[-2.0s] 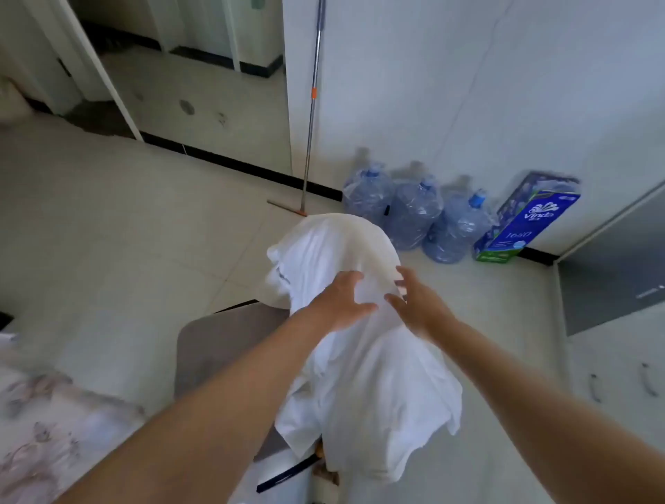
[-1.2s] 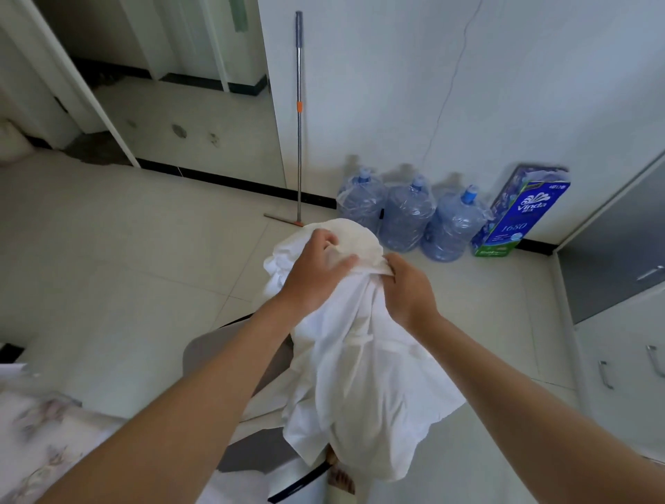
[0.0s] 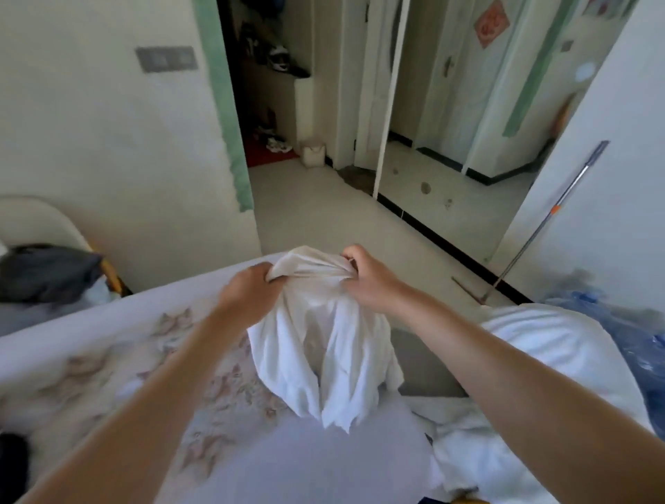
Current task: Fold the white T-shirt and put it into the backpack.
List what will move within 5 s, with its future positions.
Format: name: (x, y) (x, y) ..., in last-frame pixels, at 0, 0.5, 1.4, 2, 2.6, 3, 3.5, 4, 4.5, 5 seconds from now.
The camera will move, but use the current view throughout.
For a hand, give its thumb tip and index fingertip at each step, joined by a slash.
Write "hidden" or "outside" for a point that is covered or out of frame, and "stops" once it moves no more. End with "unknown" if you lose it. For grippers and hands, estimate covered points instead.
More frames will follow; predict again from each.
white T-shirt with gray print: (322, 338) (280, 379) (229, 352) (198, 368) (181, 391) (175, 413) (197, 408) (211, 401) (209, 396) (206, 398)
left hand: (284, 270)/(281, 277) (258, 348)/(262, 332) (111, 384)/(106, 367) (147, 406)/(173, 387) (164, 453)/(173, 405) (147, 489)/(146, 497) (202, 389)/(210, 355) (212, 342)/(223, 329) (212, 345)/(220, 338) (211, 355)/(201, 354)
right hand: (344, 283)/(339, 264) (316, 344)/(306, 333) (238, 269)/(226, 249) (252, 355)/(246, 355) (183, 439)/(173, 436) (239, 396)/(226, 397) (277, 350)/(269, 352) (263, 352)/(252, 352) (261, 343)/(247, 345) (256, 338)/(252, 345)

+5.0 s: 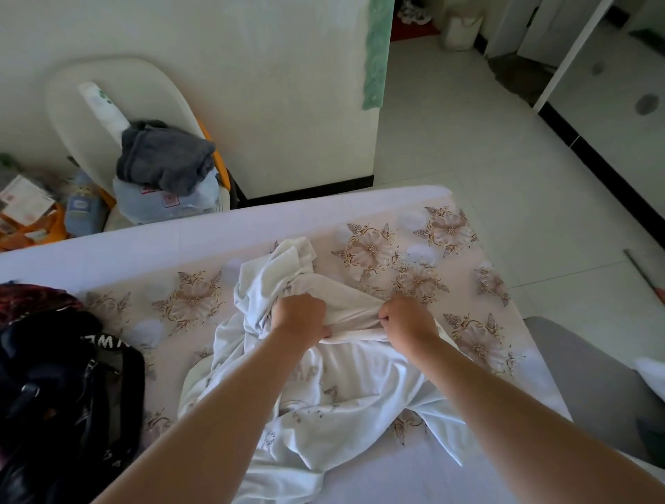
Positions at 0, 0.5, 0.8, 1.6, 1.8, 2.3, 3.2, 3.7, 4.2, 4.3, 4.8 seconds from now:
white T-shirt with gray print: (317, 374) (339, 372) (348, 376) (312, 497) outside hidden hidden hidden (329, 393) (320, 363) (318, 328)
left hand: (328, 323)/(316, 317) (375, 305)/(374, 290) (320, 288)/(338, 281) (330, 265)/(335, 283) (219, 150)/(232, 171) unknown
right hand: (387, 315)/(379, 321) (388, 289)/(391, 281) (425, 296)/(405, 281) (477, 270)/(400, 288) unknown

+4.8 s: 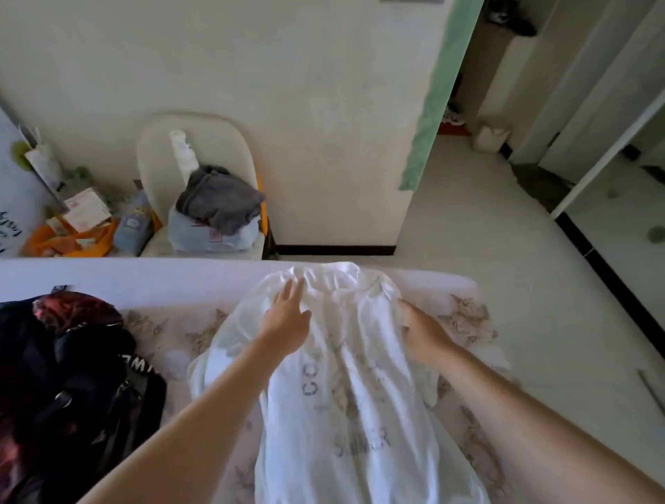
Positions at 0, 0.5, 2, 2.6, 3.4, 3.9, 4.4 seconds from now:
white T-shirt with gray print: (343, 395) (355, 397) (345, 382) (350, 432) (362, 493) outside outside
left hand: (306, 309)/(300, 273) (354, 380)/(353, 338) outside/(330, 440) outside outside outside outside/(217, 481)
right hand: (401, 327)/(388, 300) (446, 357)/(432, 347) outside/(384, 461) (428, 490)/outside outside outside (283, 502)/(273, 483)

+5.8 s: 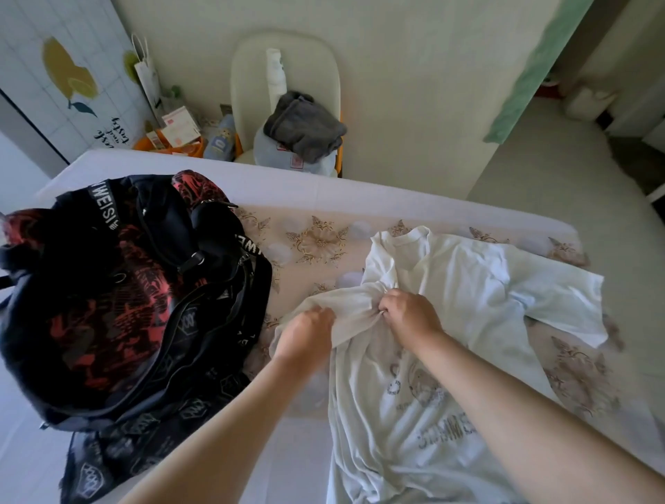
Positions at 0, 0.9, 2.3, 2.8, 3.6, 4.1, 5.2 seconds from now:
white T-shirt with gray print: (436, 379) (417, 351) (423, 346) (459, 341) (421, 343) (426, 349) (418, 345)
left hand: (324, 317)/(329, 316) (337, 261)/(324, 249) (564, 326)/(571, 302) (517, 260)/(531, 247) (422, 267)/(430, 244) (450, 301)/(443, 303) (346, 286)/(349, 262)
right hand: (390, 308)/(381, 307) (424, 265)/(418, 244) (629, 364)/(612, 350) (570, 271)/(557, 253) (497, 326)/(482, 310) (504, 340)/(489, 315) (402, 284)/(392, 264)

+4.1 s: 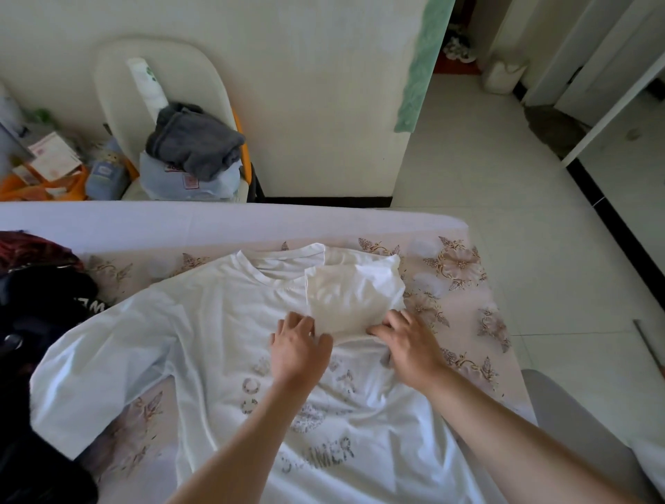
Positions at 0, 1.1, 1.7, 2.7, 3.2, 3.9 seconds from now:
white T-shirt with gray print: (301, 395) (289, 395) (249, 389) (288, 384) (291, 378) (294, 381)
left hand: (323, 336)/(317, 339) (200, 343)/(204, 312) (61, 352)/(53, 361) (204, 362)/(217, 351) (218, 308)/(230, 299) (233, 325)/(223, 289)
right hand: (389, 364)/(371, 339) (267, 327)/(260, 303) (45, 417)/(63, 368) (263, 333)/(282, 318) (285, 284)/(295, 306) (272, 289)/(280, 307)

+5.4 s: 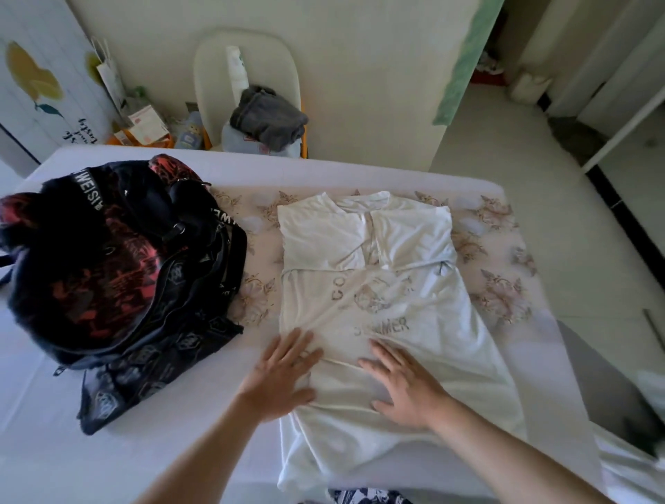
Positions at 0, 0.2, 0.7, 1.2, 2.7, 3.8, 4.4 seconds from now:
white T-shirt with gray print: (379, 322) (374, 335) (361, 343) (355, 286) (363, 308) (364, 313) (361, 317)
left hand: (313, 392)/(318, 349) (320, 416)/(325, 378) (303, 406)/(304, 401) (292, 224)/(292, 206) (332, 252)/(348, 245) (367, 372)/(369, 371) (264, 353)/(265, 356)
right hand: (370, 400)/(360, 352) (389, 440)/(376, 370) (421, 389)/(431, 393) (410, 236)/(415, 207) (442, 259)/(441, 256) (480, 328)/(480, 341) (381, 382)/(362, 350)

